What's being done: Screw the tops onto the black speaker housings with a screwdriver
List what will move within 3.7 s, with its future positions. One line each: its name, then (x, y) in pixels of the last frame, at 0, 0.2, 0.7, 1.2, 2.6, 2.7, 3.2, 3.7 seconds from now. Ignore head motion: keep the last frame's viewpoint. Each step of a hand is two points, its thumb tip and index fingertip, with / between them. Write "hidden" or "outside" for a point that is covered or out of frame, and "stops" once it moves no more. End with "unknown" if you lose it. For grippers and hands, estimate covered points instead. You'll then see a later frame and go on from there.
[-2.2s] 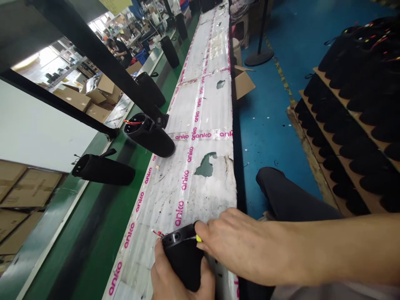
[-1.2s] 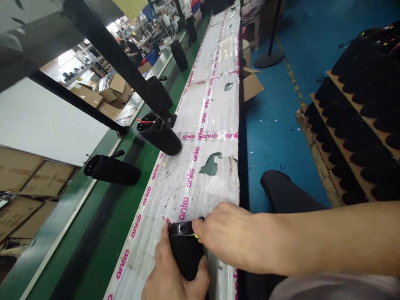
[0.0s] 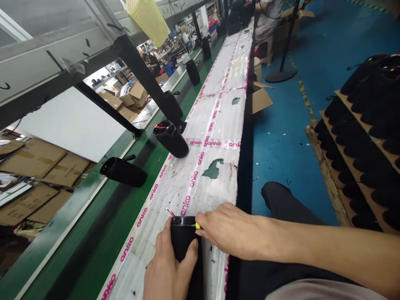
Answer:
black speaker housing: (184, 240) (186, 240) (188, 239) (184, 243) (188, 236) (189, 236) (192, 236) (202, 241)
yellow and black utility knife: (198, 225) (199, 227) (197, 227) (202, 204) (205, 228) (205, 229) (214, 230) (224, 223)
left hand: (188, 238)/(171, 218) (188, 238)/(171, 218) (190, 238)/(172, 218) (186, 234)/(169, 218) (196, 235)/(173, 217) (195, 236)/(173, 216) (197, 235)/(175, 216) (208, 250)/(187, 222)
right hand: (199, 232)/(206, 228) (200, 233)/(206, 228) (208, 233)/(208, 233) (197, 215)/(199, 210) (206, 236)/(211, 232) (206, 236)/(210, 231) (210, 231)/(211, 227) (224, 232)/(229, 232)

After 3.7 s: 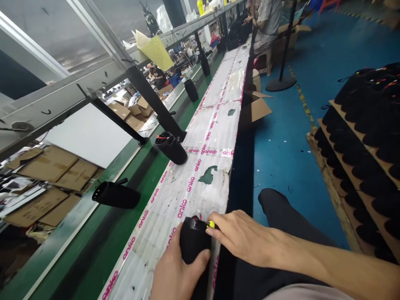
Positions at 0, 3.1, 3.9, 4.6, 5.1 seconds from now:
black speaker housing: (194, 242) (152, 186) stops
black speaker housing: hidden (99, 242) (176, 260) (179, 259) (177, 262)
yellow and black utility knife: (212, 224) (197, 202) (187, 250) (192, 253) (188, 251)
left hand: (198, 248)/(181, 224) (106, 232)/(79, 228) (177, 268)/(159, 245) (179, 266)/(159, 246) (179, 262)/(157, 246)
right hand: (211, 232)/(217, 232) (191, 205)/(201, 215) (193, 261)/(191, 254) (203, 255)/(197, 255) (187, 255)/(193, 253)

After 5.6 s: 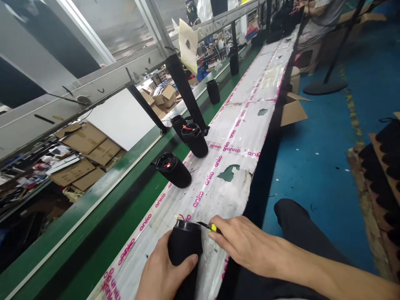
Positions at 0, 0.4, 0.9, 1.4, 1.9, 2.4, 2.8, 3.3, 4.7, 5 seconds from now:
black speaker housing: (186, 248) (193, 245) (195, 247) (196, 246) (192, 244) (195, 250) (197, 243) (198, 243) (195, 248) (193, 250)
yellow and black utility knife: (213, 227) (207, 232) (212, 234) (212, 235) (208, 235) (218, 219) (215, 231) (216, 234) (243, 216) (217, 227)
left hand: (187, 251)/(172, 230) (197, 252)/(178, 231) (198, 252)/(181, 229) (200, 253)/(181, 229) (197, 242)/(179, 220) (200, 235)/(183, 218) (204, 237)/(183, 218) (204, 238)/(185, 215) (203, 231)/(186, 215) (196, 231)/(171, 217)
right hand: (215, 238)/(219, 238) (211, 241)/(214, 238) (214, 240)/(219, 238) (221, 244)/(219, 241) (207, 240)/(212, 235) (216, 223)/(220, 222) (218, 240)/(225, 240) (219, 239)/(222, 235) (230, 222)/(224, 217) (222, 236)/(223, 237)

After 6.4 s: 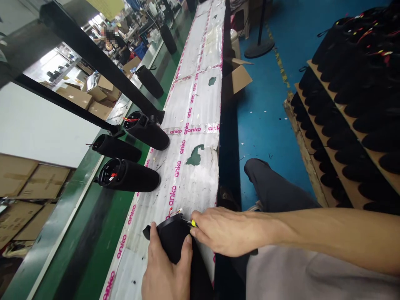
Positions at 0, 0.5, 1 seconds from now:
black speaker housing: (181, 250) (180, 250) (172, 261)
left hand: (182, 233)/(153, 224) (183, 235)/(153, 223) (169, 250)/(151, 231)

